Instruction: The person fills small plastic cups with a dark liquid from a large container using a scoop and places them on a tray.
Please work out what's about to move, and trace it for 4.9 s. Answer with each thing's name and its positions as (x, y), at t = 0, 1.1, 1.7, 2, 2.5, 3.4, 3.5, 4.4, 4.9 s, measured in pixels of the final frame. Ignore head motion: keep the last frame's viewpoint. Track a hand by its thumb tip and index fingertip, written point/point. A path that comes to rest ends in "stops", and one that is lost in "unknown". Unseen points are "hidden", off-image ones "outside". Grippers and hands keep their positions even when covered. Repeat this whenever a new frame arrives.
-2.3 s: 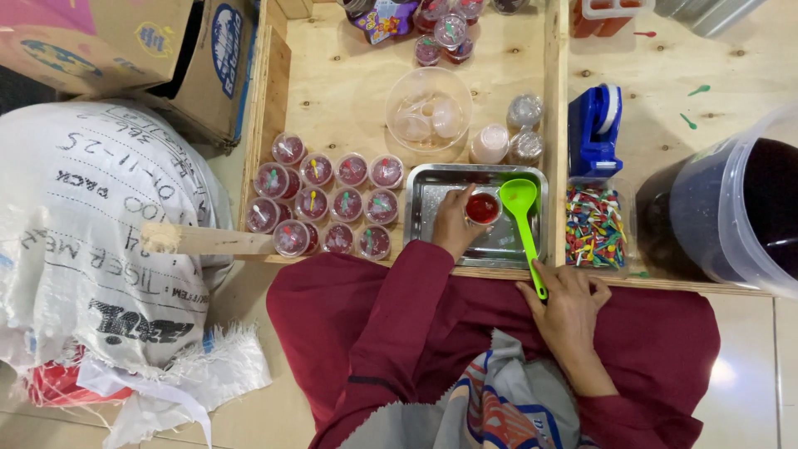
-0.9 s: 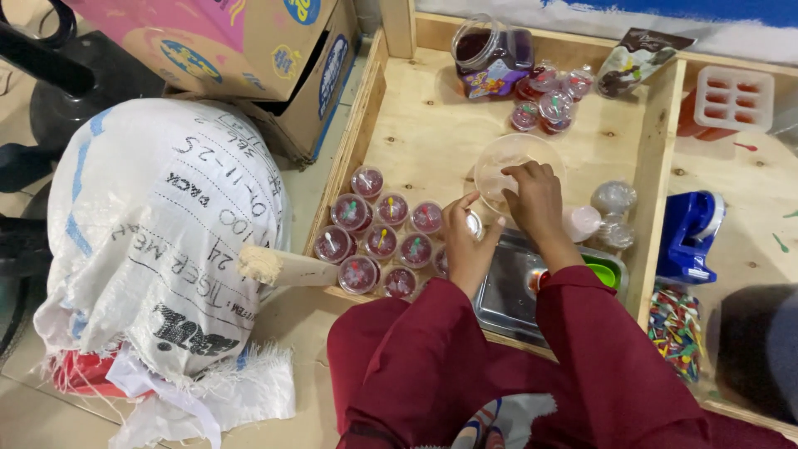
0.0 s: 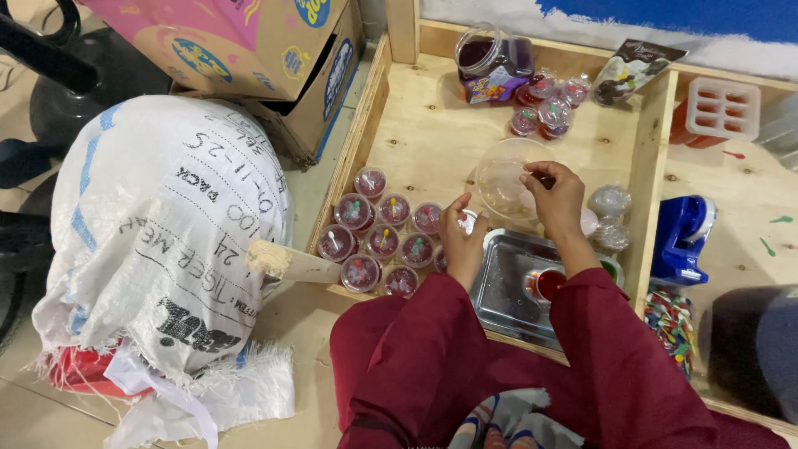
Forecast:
clear round cup lid: (524, 187) (554, 319) (551, 286) (549, 283) (545, 284) (542, 293) (541, 291) (539, 293) (548, 298)
left hand: (487, 218)/(468, 197) (553, 305)/(549, 302) (532, 278)/(529, 266) (540, 282)/(536, 271) (536, 283)/(535, 271) (529, 288)/(534, 270) (534, 299)/(535, 272) (535, 292)/(540, 279) (530, 305)/(557, 277)
right hand: (522, 178)/(528, 168) (542, 339)/(565, 297) (551, 309)/(569, 271) (546, 305)/(562, 267) (547, 308)/(557, 267) (539, 317)/(561, 273) (547, 318)/(551, 275) (541, 310)/(546, 284) (538, 317)/(564, 289)

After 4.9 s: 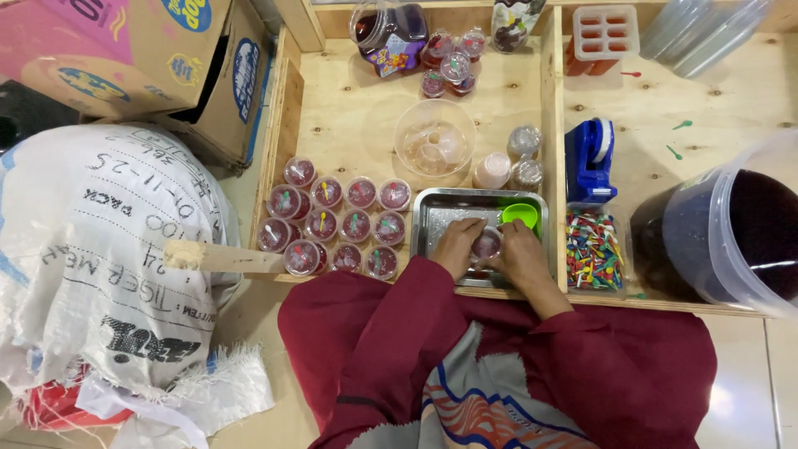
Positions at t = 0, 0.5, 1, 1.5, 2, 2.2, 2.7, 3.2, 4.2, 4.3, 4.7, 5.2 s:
left hand: (471, 253)/(488, 221) (478, 262)/(477, 230) (481, 241)/(482, 229) (474, 249)/(487, 223) (476, 262)/(474, 233) (475, 260)/(477, 235) (477, 258)/(484, 225) (477, 255)/(480, 227) (482, 254)/(480, 226) (478, 242)/(478, 227) (475, 235)/(476, 233) (473, 233)/(476, 220)
right hand: (482, 263)/(500, 232) (495, 265)/(482, 230) (492, 262)/(489, 235) (485, 266)/(499, 233) (492, 266)/(482, 232) (492, 269)/(484, 234) (488, 266)/(495, 230) (491, 265)/(484, 228) (484, 268)/(488, 226) stops

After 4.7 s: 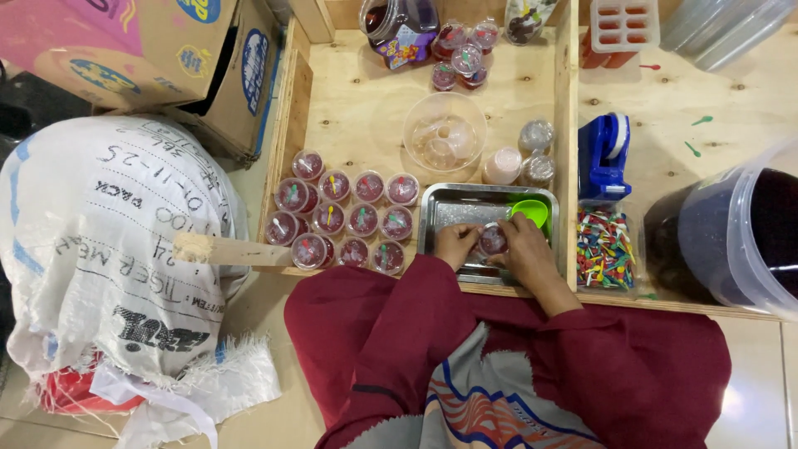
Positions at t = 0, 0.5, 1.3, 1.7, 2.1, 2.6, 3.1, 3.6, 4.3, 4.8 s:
tiny yellow plastic spoon: hidden hidden hidden hidden hidden hidden hidden hidden (605, 254) (548, 254)
left hand: (484, 230)/(484, 227) (482, 227)/(485, 215) (493, 262)/(491, 222) (538, 263)/(540, 234) (612, 402)/(646, 348) (612, 288)/(596, 280) (596, 252)/(597, 242) (575, 269)/(581, 252) (586, 261)/(590, 234) (543, 257)/(545, 256)
right hand: (490, 264)/(499, 223) (489, 262)/(500, 220) (504, 257)/(500, 229) (505, 244)/(502, 209) (490, 235)/(491, 212) (516, 243)/(519, 216) (577, 243)/(580, 223) (613, 255)/(613, 246) (606, 260)/(609, 252) (555, 259)/(558, 253)

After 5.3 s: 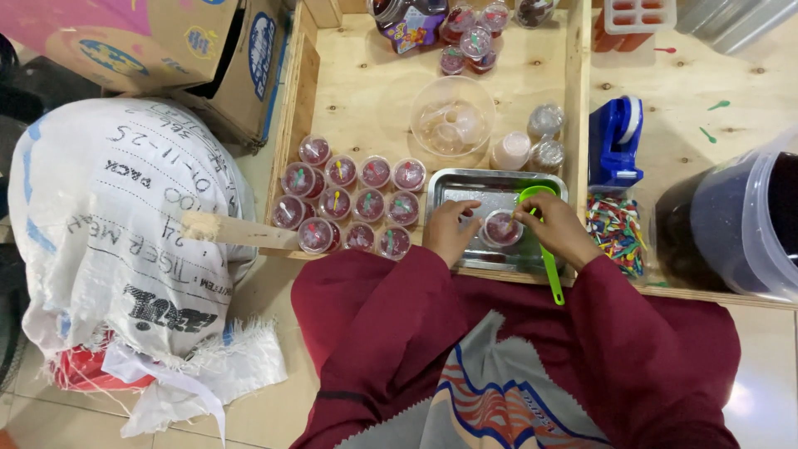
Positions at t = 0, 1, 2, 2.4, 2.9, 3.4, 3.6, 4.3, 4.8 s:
tiny yellow plastic spoon: (514, 217) (497, 221) stops
strip of clear tape: hidden hidden hidden (627, 168) (628, 170) (614, 181) (611, 182) (612, 182) (569, 203)
left hand: (481, 219)/(479, 205) (500, 233)/(491, 211) (539, 209)/(540, 189) (597, 213)/(611, 177) (602, 202)/(614, 176) (600, 190)/(621, 172) (602, 190)/(620, 176) (605, 185)/(607, 172) (567, 203)/(565, 198)
right hand: (516, 212)/(518, 212) (505, 219)/(509, 214) (607, 199)/(612, 189) (627, 174)/(638, 169) (631, 166)/(633, 169) (616, 184)/(608, 188) (614, 186)/(606, 191) (625, 180)/(619, 183) (573, 205)/(572, 203)

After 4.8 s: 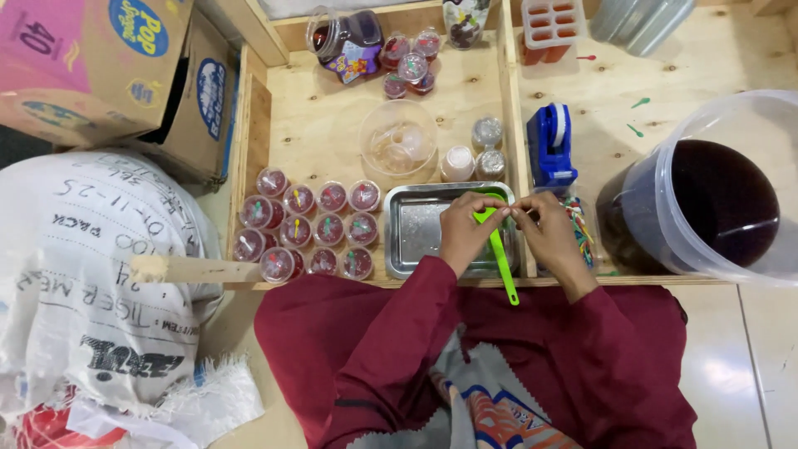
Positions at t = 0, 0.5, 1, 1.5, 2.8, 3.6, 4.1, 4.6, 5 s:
small plastic cup of dark red liquid: (458, 238) (458, 238) (458, 238) (458, 238) (461, 242) (464, 240) (403, 217) (299, 230) (291, 230)
clear round cup lid: (458, 237) (458, 237) (458, 237) (458, 237) (460, 239) (464, 238) (402, 215) (298, 228) (290, 228)
tiny yellow plastic spoon: (457, 235) (457, 235) (457, 235) (457, 235) (459, 237) (461, 238) (399, 215) (294, 227) (287, 227)
strip of clear tape: (511, 208) (471, 218) (454, 231) (458, 233) (460, 237) (462, 237) (399, 216) (291, 230) (283, 230)
left hand: (507, 209)/(505, 205) (467, 219)/(465, 219) (439, 230)/(430, 222) (457, 240)/(447, 225) (455, 240)/(450, 229) (454, 239)/(452, 229) (393, 234)/(373, 212) (336, 272)/(298, 244) (331, 260)/(300, 241)
right hand: (516, 209)/(515, 208) (479, 220)/(478, 214) (465, 233)/(469, 235) (468, 235)/(472, 240) (464, 241)/(477, 230) (470, 240)/(470, 230) (406, 208)/(412, 201) (298, 225)/(306, 215) (285, 224)/(293, 216)

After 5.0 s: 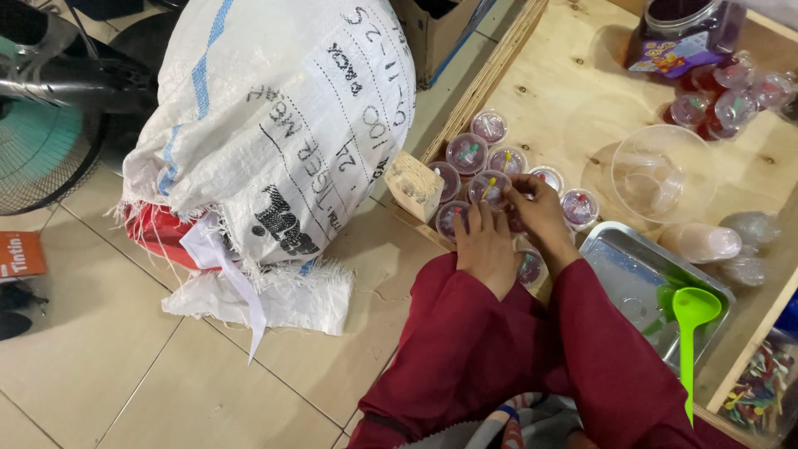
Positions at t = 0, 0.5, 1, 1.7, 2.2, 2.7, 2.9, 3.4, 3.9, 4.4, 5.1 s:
green plastic ladle: (688, 329) (688, 329) (688, 329) (688, 329) (688, 329) (688, 329) (688, 329) (688, 329) (702, 332) (704, 337) outside
empty clear plastic cup: (718, 244) (718, 244) (718, 244) (718, 244) (719, 245) (701, 237) (713, 242) (701, 286) (652, 301) (630, 296) (630, 297)
left hand: (522, 253)/(501, 213) (517, 248)/(499, 210) (534, 242)/(547, 218) (668, 301)/(665, 309) (686, 282)/(678, 234) (665, 276)/(660, 224) (666, 278)/(659, 225) (734, 334)/(716, 254) (663, 335)/(662, 279) (654, 326)/(641, 270) (659, 323)/(646, 276)
right hand: (498, 186)/(503, 180) (503, 191)/(502, 181) (558, 236)/(555, 222) (683, 349)/(688, 339) (720, 261)/(761, 245) (694, 243)/(736, 227) (714, 244)/(751, 226) (746, 301)/(729, 292) (691, 368)/(701, 359) (690, 396)/(710, 376) outside

